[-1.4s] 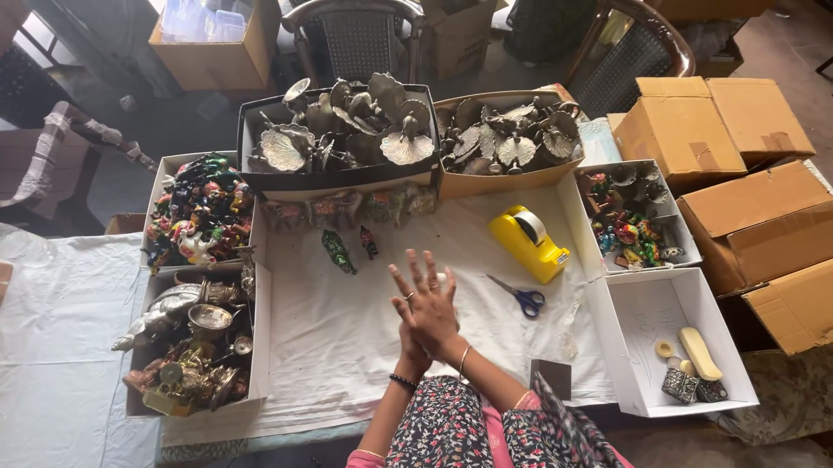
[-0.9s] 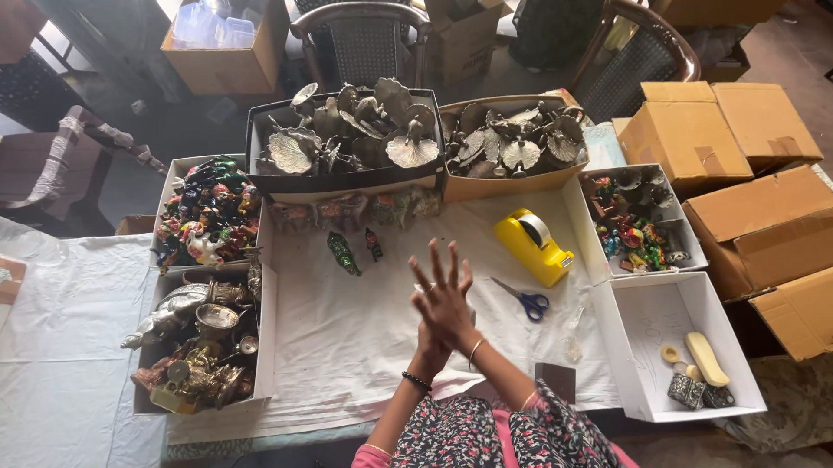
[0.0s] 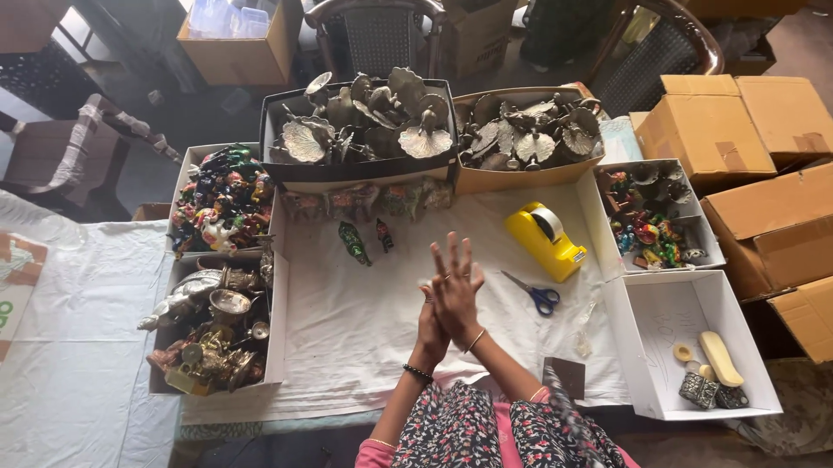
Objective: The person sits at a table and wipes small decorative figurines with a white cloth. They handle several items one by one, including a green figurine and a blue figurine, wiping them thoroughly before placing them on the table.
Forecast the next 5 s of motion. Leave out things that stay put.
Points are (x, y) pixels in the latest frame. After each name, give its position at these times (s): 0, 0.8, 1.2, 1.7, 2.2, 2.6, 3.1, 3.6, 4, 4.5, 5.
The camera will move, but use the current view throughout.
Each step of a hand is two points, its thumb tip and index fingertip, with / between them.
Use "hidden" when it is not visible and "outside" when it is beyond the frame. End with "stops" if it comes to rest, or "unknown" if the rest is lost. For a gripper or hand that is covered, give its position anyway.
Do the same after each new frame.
blue painted figurine: hidden hidden (422, 314) (422, 297) (410, 315) (416, 321) (405, 306) (405, 302) (431, 318) (427, 316) (423, 315)
small white cloth: hidden hidden hidden (435, 339) (452, 288) (429, 296) (408, 327) (405, 312) (444, 313) (457, 307) (470, 302)
left hand: (424, 290)/(446, 274) (406, 290)/(432, 274) (401, 290)/(427, 273) (396, 293)/(410, 271) (387, 295)/(388, 286) (412, 294)/(433, 298) (390, 294)/(409, 280) (384, 295)/(406, 275) (402, 297)/(431, 283) (405, 295)/(427, 285) (391, 293)/(421, 281)
right hand: (430, 279)/(435, 245) (416, 281)/(417, 248) (413, 283)/(412, 253) (450, 293)/(417, 304) (484, 254)/(477, 276) (422, 310)/(424, 316) (412, 310)/(411, 286) (406, 311)/(412, 278) (449, 276)/(439, 276) (416, 310)/(410, 286) (461, 280)/(441, 274)

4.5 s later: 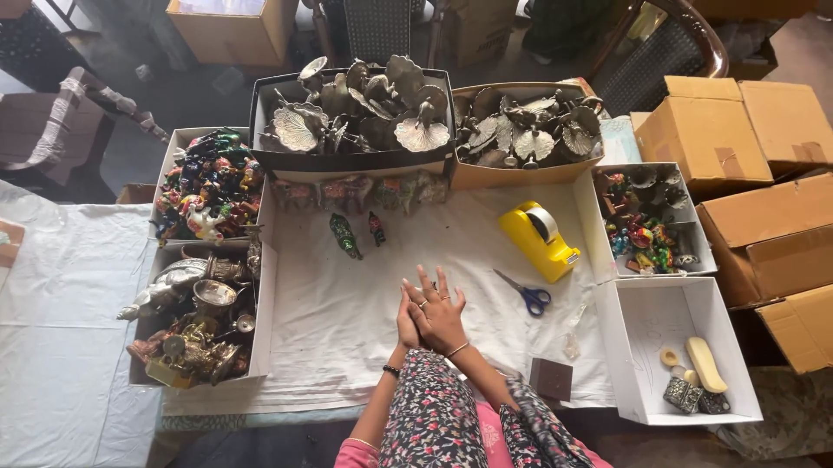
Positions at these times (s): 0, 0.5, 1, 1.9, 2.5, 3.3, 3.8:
blue painted figurine: (424, 311) (419, 309) (430, 310) (417, 305) (430, 307) (429, 304) (399, 304)
small white cloth: (454, 302) (467, 297) (439, 285) (432, 295) (429, 287) (425, 275) (437, 288)
left hand: (401, 289)/(424, 279) (388, 286)/(419, 274) (406, 285)/(434, 275) (401, 285)/(402, 290) (411, 289)/(416, 293) (422, 293)/(422, 282) (387, 290)/(402, 295)
right hand: (412, 304)/(407, 279) (458, 274)/(439, 267) (441, 283)/(452, 258) (430, 295)/(426, 302) (416, 312)/(436, 310) (436, 291)/(423, 293) (449, 281)/(441, 292)

